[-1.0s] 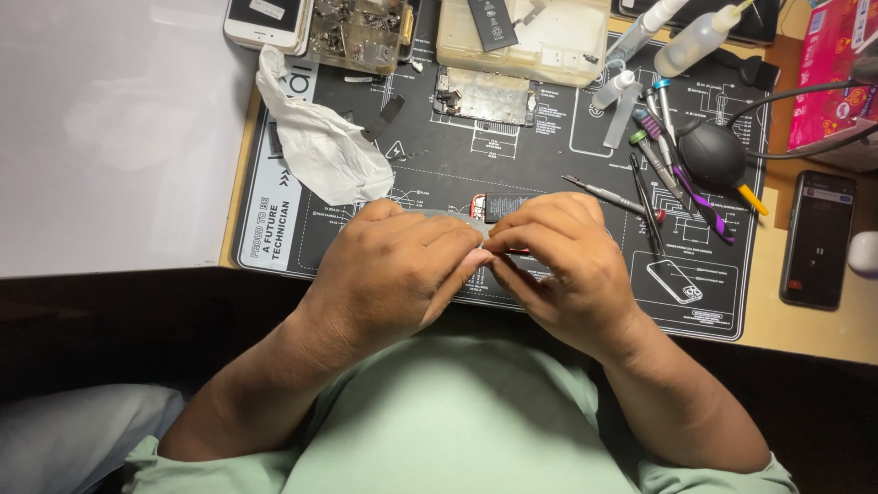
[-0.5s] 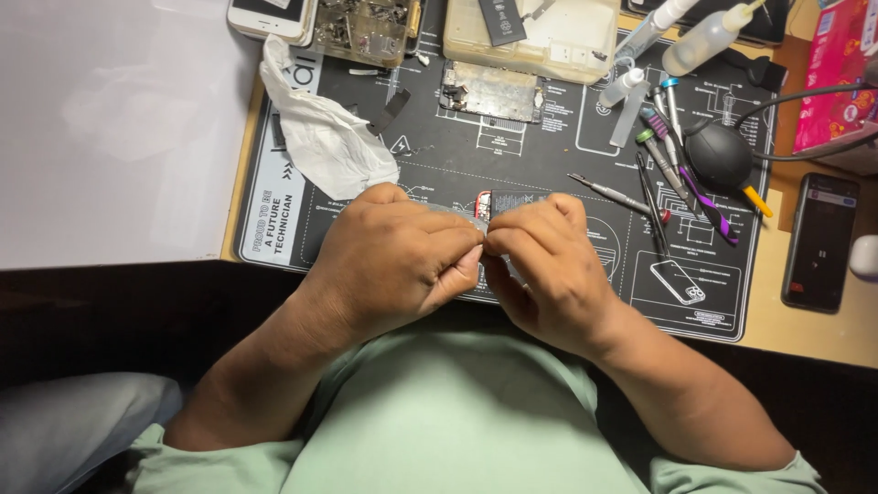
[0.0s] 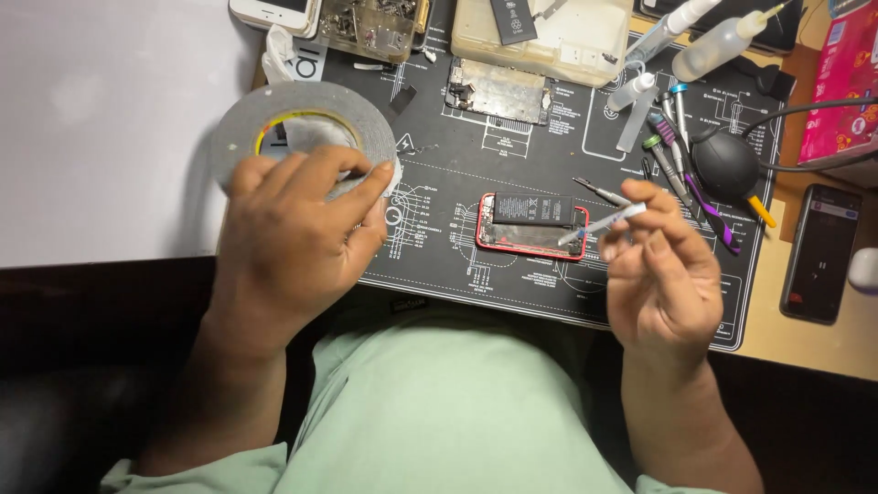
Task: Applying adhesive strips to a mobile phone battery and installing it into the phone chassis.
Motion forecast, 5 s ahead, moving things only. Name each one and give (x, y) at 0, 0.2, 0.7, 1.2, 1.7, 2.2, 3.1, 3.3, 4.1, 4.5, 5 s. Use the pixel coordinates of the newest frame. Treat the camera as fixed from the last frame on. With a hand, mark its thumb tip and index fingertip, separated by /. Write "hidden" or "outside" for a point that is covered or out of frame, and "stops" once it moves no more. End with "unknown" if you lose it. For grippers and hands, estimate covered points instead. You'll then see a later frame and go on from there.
grey tape roll: (306, 148) (331, 164) (334, 171) stops
thin white adhesive strip: (602, 224) (577, 244) (574, 251) (553, 242) (554, 236) (528, 243) (528, 239) (528, 237) (538, 233) stops
left hand: (374, 199)/(394, 176) (391, 215)/(393, 192) (526, 254)/(529, 262) (506, 235)/(506, 249) (489, 210)/(506, 173) (479, 225)/(494, 216) (499, 250)/(501, 246) (500, 247)/(499, 246) (512, 244)/(516, 240) (545, 240)/(549, 232) (533, 248)/(539, 240)
right hand: (653, 242)/(637, 220) (622, 277)/(617, 247) (618, 289)/(608, 258) (576, 256)/(579, 230) (573, 247)/(576, 256) (565, 246)/(564, 251) (555, 243)/(560, 252) (554, 241)/(559, 247) (622, 223)/(636, 219) (612, 230)/(636, 221) (614, 240)/(644, 226)

